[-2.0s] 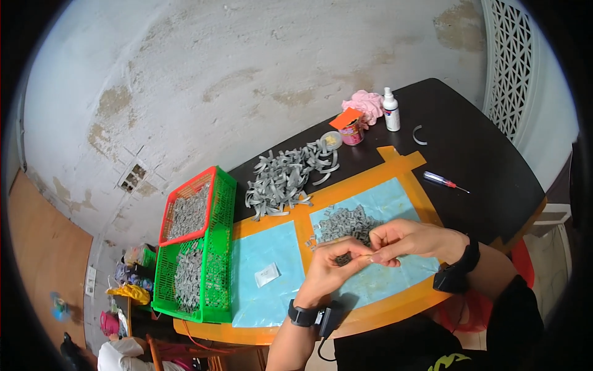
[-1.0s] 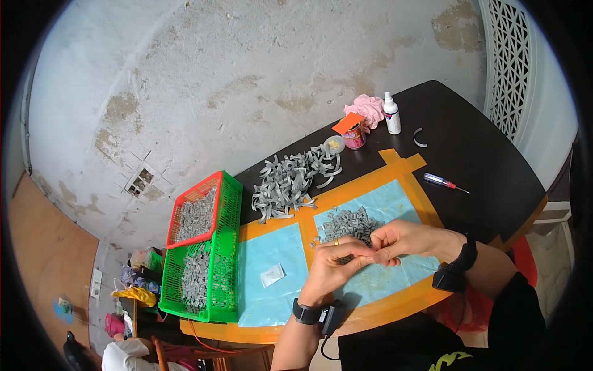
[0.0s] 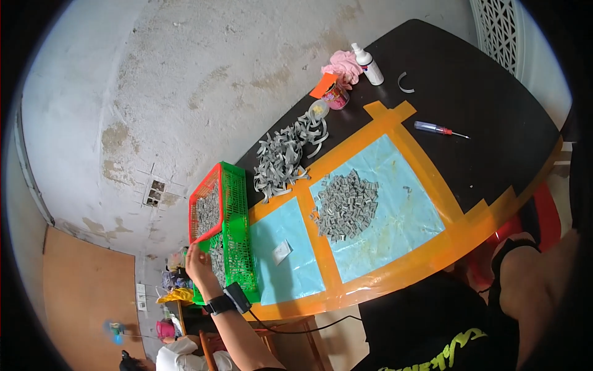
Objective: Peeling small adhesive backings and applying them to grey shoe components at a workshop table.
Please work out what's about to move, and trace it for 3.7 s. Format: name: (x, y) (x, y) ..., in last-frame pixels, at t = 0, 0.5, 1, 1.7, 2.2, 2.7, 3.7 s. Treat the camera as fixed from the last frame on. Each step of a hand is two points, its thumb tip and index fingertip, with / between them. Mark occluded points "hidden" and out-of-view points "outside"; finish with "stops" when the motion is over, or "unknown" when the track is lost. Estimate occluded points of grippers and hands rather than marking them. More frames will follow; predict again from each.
curved grey strip: hidden hidden hidden (350, 199) (372, 201) (376, 198) (361, 202)
left hand: (194, 246)/(195, 244) (297, 195)/(294, 189) (290, 188)/(290, 183) (346, 210)/(340, 205) (367, 223)/(367, 215) (361, 220)/(360, 212) (352, 206)/(352, 202)

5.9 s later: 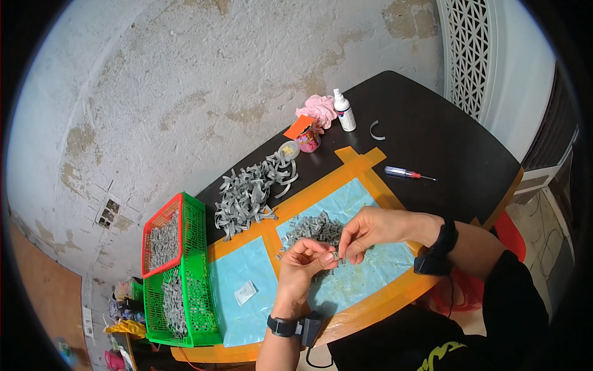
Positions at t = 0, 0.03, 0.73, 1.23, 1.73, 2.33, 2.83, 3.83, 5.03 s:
curved grey strip: (336, 256) (336, 256) (339, 253) (337, 249) (339, 250) (336, 245) (331, 242) (330, 237) (336, 247)
left hand: (331, 255)/(326, 250) (331, 255)/(326, 250) (334, 253)/(326, 254) (334, 249)/(323, 253) (335, 250)/(325, 255) (333, 247)/(327, 246) (327, 243)/(322, 242) (318, 243)/(311, 243) (338, 251)/(336, 239)
right hand: (351, 255)/(344, 256) (350, 254)/(344, 254) (345, 247)/(345, 248) (345, 247)/(343, 248) (344, 247)/(344, 249) (343, 239)/(343, 236) (340, 241)/(338, 238) (348, 236)/(352, 234) (341, 242)/(337, 239)

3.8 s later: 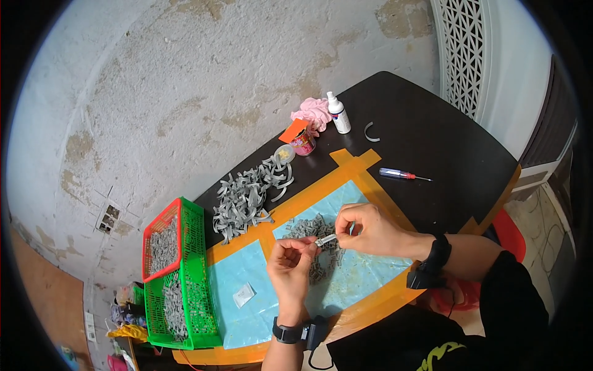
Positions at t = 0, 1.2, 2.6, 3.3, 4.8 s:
curved grey strip: (326, 239) (331, 249) (332, 251) stops
left hand: (314, 245)/(307, 245) (334, 252)/(332, 241) (332, 257)/(331, 246) stops
right hand: (344, 238)/(347, 236) (336, 244)/(332, 242) (339, 249)/(336, 239) (341, 253)/(333, 237) (337, 251)/(340, 243)

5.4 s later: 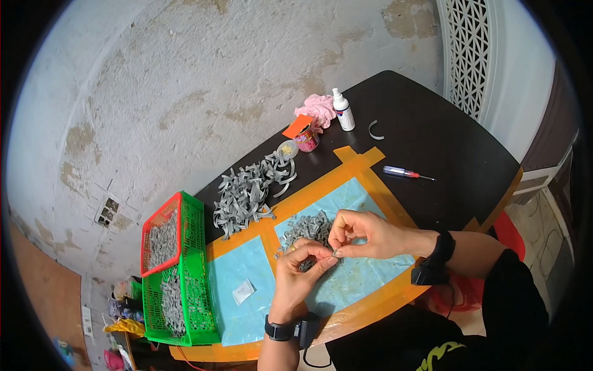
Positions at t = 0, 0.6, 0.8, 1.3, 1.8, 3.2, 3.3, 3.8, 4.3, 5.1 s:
curved grey strip: hidden hidden hidden hidden hidden hidden hidden (305, 243) (334, 226) (332, 225)
left hand: (335, 261)/(331, 256) (332, 258)/(330, 256) (330, 253)/(327, 251) (318, 247)/(315, 241) (333, 252)/(331, 247) (272, 217)/(268, 212) (269, 217)/(265, 214) (294, 231)/(296, 231) (320, 239)/(314, 238) (329, 238)/(321, 232)
right hand: (342, 254)/(343, 241) (341, 252)/(343, 241) (341, 252)/(338, 243) (342, 246)/(338, 239) (342, 251)/(337, 244) (344, 256)/(338, 254) (344, 254)/(338, 253) (334, 243)/(325, 232) (340, 234)/(333, 232) (341, 226)/(337, 223)

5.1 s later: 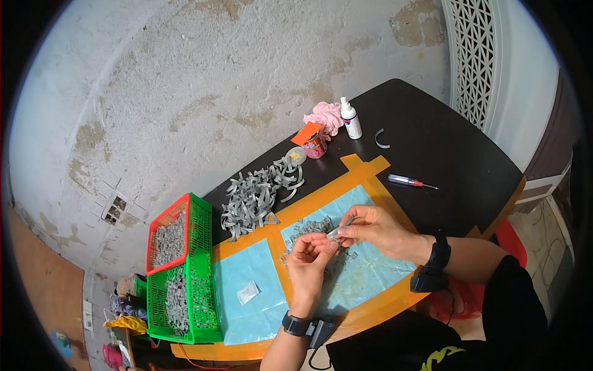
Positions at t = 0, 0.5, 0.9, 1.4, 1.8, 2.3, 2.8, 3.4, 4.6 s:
curved grey strip: (337, 231) (343, 229) (339, 234) (338, 239) (336, 242) (333, 246) (332, 246) (334, 241) (338, 251)
left hand: (334, 243)/(326, 237) (326, 243)/(327, 232) (331, 248)/(327, 240) (330, 248)/(329, 238) (329, 249)/(328, 238) (327, 248)/(324, 241) (325, 249)/(324, 242) (328, 245)/(327, 237) (334, 251)/(335, 246)
right hand: (346, 232)/(342, 229) (349, 231)/(351, 226) (348, 231)/(343, 225) (348, 235)/(341, 229) (347, 237)/(341, 232) (346, 241)/(339, 241) (346, 242)/(336, 241) (344, 241)/(342, 241) (349, 247)/(345, 248)

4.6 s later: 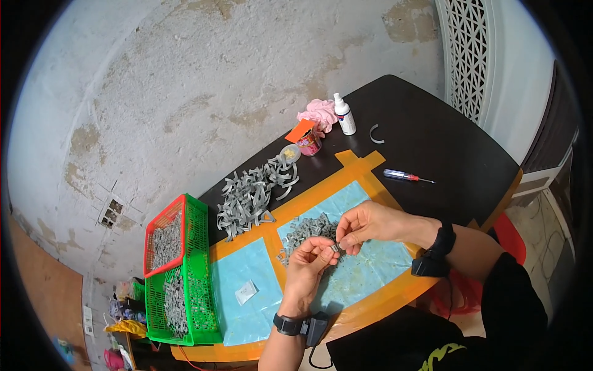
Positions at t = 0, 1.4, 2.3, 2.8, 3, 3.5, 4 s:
curved grey strip: (335, 248) (334, 236) (332, 235) (325, 237) (322, 234) (327, 235) (332, 235)
left hand: (331, 248)/(332, 242) (332, 240)/(330, 241) (330, 241)/(326, 243) (310, 235)/(306, 230) (323, 240)/(316, 225) (327, 246)/(320, 241) (329, 241)/(328, 236)
right hand: (346, 243)/(342, 244) (342, 239)/(337, 230) (340, 237)/(335, 217) (343, 239)/(337, 224) (343, 232)/(338, 221) (340, 242)/(335, 235) (340, 235)/(336, 234)

